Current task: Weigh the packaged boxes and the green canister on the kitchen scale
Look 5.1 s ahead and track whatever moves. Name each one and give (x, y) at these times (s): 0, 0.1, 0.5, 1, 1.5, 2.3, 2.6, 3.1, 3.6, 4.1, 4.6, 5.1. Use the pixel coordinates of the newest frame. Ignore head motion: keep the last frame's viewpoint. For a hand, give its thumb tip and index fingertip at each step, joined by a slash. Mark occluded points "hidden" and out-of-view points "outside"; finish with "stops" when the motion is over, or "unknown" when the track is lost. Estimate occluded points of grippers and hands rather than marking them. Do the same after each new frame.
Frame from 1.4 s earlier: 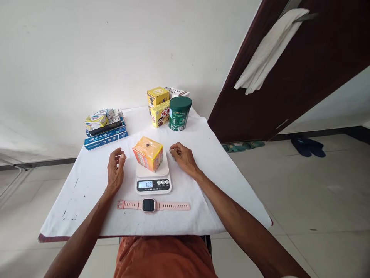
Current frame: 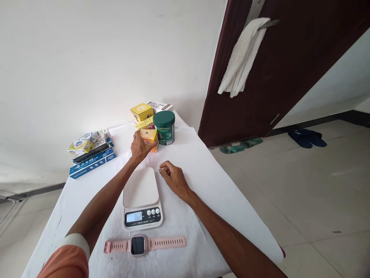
yellow and white soap box: (80, 146) (80, 146) (80, 146) (80, 146) (83, 147) (135, 186) (135, 187) (138, 184) (137, 131) (147, 126) stops
left hand: (157, 142)/(142, 132) (157, 141)/(142, 131) (150, 152)/(134, 137) (86, 158)/(64, 152) (91, 151)/(73, 149) (142, 197)/(129, 176) (135, 196)/(120, 168) (145, 196)/(138, 170) (143, 141)/(136, 125) (150, 135)/(147, 118) (85, 148)/(83, 145) (91, 162)/(83, 156)

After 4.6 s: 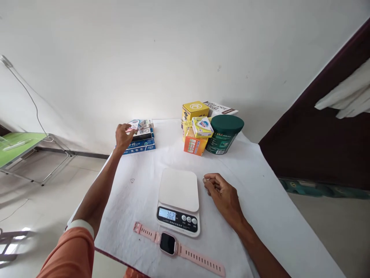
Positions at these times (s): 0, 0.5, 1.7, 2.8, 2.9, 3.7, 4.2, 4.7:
black and white R&O box: (143, 134) (139, 135) (180, 191) (223, 100) (225, 96) (222, 107) (212, 109) (212, 109)
left hand: (134, 130)/(133, 127) (135, 144)/(129, 136) (163, 195)/(165, 174) (208, 108)/(204, 103) (210, 103)/(207, 99) (207, 113)/(206, 99) (142, 122)/(135, 118) unknown
right hand: (204, 180)/(205, 181) (204, 179)/(205, 180) (209, 180)/(208, 182) (211, 177)/(208, 180) (211, 177)/(208, 180) (210, 178)/(207, 181) (206, 178)/(206, 180) (206, 177)/(206, 179)

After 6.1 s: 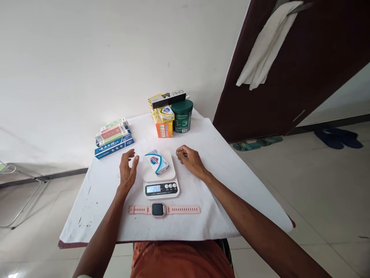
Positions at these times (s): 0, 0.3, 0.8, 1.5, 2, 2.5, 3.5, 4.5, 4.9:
blue and white soap box: (157, 162) (157, 161) (158, 148) (170, 106) (166, 108) stops
blue toothpaste box: (114, 147) (114, 147) (114, 147) (114, 147) (114, 147) (116, 148) (163, 160) (163, 159) (194, 137)
left hand: (137, 156)/(135, 151) (162, 168)/(152, 146) (162, 153)/(156, 136) (178, 106)/(161, 103) (142, 126)/(132, 121) (121, 155)/(114, 147) (157, 171)/(155, 158) (152, 166)/(151, 157) (183, 139)/(184, 131)
right hand: (177, 153)/(177, 154) (178, 153)/(177, 154) (179, 152)/(178, 154) (178, 154)/(178, 155) (176, 155)/(177, 156) (176, 154)/(177, 155) (182, 148)/(182, 150) (190, 152)/(189, 154) (193, 164)/(192, 167)

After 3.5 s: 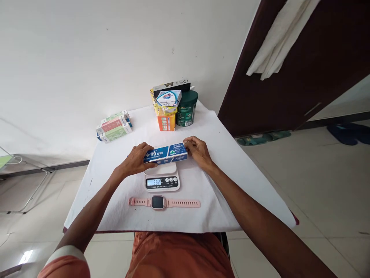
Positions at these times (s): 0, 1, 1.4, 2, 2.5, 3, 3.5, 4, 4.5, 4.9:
blue toothpaste box: (164, 154) (164, 152) (197, 130) (194, 131) stops
green and white toothpaste box: (114, 134) (114, 134) (114, 134) (114, 134) (119, 131) (121, 136) (152, 152) (151, 156) stops
left hand: (157, 164)/(156, 151) (152, 160)/(152, 150) (186, 132)/(187, 124) (186, 134)/(186, 131) (121, 136)/(118, 130) (118, 139)/(115, 136) (144, 156)/(144, 151) (131, 148)/(131, 141) (115, 148)/(121, 148) (120, 149)/(124, 147)
right hand: (184, 141)/(184, 144) (193, 146)/(191, 148) (195, 158)/(194, 161) (195, 159)/(194, 162) (183, 157)/(186, 161) (183, 155)/(184, 160) stops

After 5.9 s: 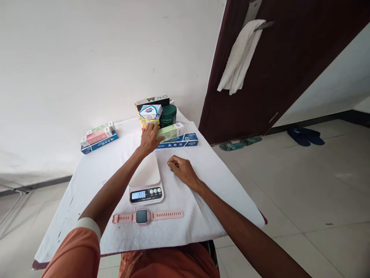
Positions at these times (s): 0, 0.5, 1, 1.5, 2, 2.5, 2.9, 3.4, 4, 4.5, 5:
pink and white toothpaste box: (96, 137) (96, 137) (99, 136) (95, 138) (146, 164) (143, 170) (143, 170) (146, 163) (165, 126) (162, 127) (162, 127)
left hand: (163, 137)/(161, 130) (116, 141)/(112, 134) (105, 139)/(102, 132) (102, 135)/(97, 131) (150, 175)/(145, 158) (120, 156)/(121, 151) (119, 162)/(117, 154) (143, 169)/(140, 157) (161, 134)/(158, 124) (106, 130)/(104, 120) (101, 140)/(102, 133)

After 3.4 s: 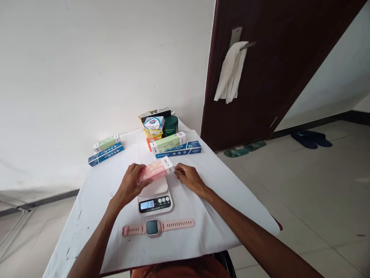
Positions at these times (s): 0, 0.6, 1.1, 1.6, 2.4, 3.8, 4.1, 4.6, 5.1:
pink and white toothpaste box: (154, 171) (170, 135) (167, 136) stops
green and white toothpaste box: (107, 143) (107, 143) (107, 143) (112, 144) (134, 159) (151, 176) (152, 176) (170, 153) (199, 163)
left hand: (151, 177)/(148, 166) (167, 142)/(164, 133) (113, 141)/(111, 132) (108, 151)/(108, 144) (125, 172)/(127, 156) (117, 173)/(120, 172) (147, 182)/(143, 167) (163, 165)/(163, 151) (187, 164)/(189, 158)

